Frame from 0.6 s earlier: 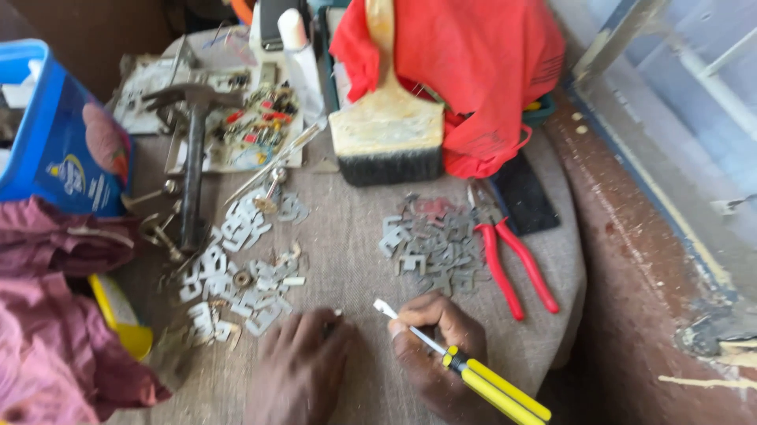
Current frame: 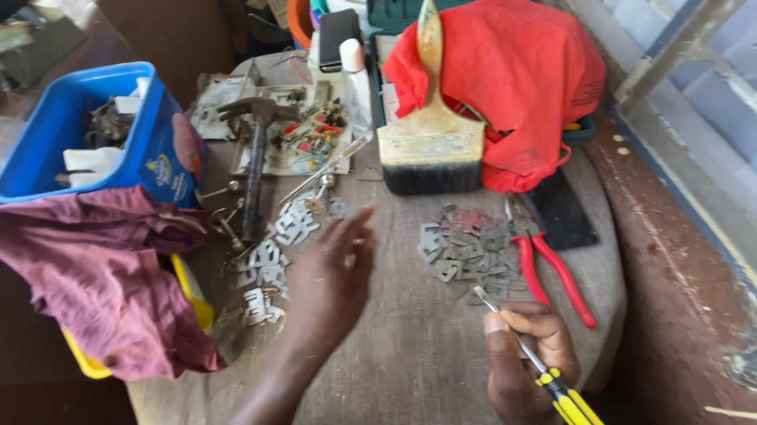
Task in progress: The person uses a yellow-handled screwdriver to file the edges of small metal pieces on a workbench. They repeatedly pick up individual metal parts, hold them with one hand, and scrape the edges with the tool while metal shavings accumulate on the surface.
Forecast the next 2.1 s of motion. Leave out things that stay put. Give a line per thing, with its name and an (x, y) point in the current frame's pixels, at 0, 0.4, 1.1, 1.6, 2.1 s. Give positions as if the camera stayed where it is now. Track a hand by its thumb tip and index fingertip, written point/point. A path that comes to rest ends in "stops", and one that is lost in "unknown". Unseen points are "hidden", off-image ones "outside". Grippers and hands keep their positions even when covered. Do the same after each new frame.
yellow-handled screwdriver: (548, 378) (515, 369) (497, 369) (494, 364) (491, 366)
left hand: (368, 241)/(371, 207) (262, 284)/(278, 270) (270, 266)/(277, 284) (280, 225)/(287, 218) (341, 216)/(338, 233)
right hand: (495, 324)/(508, 326) (460, 318)/(473, 321) (445, 323)/(456, 325) (442, 320)/(449, 321) (440, 321)/(447, 321)

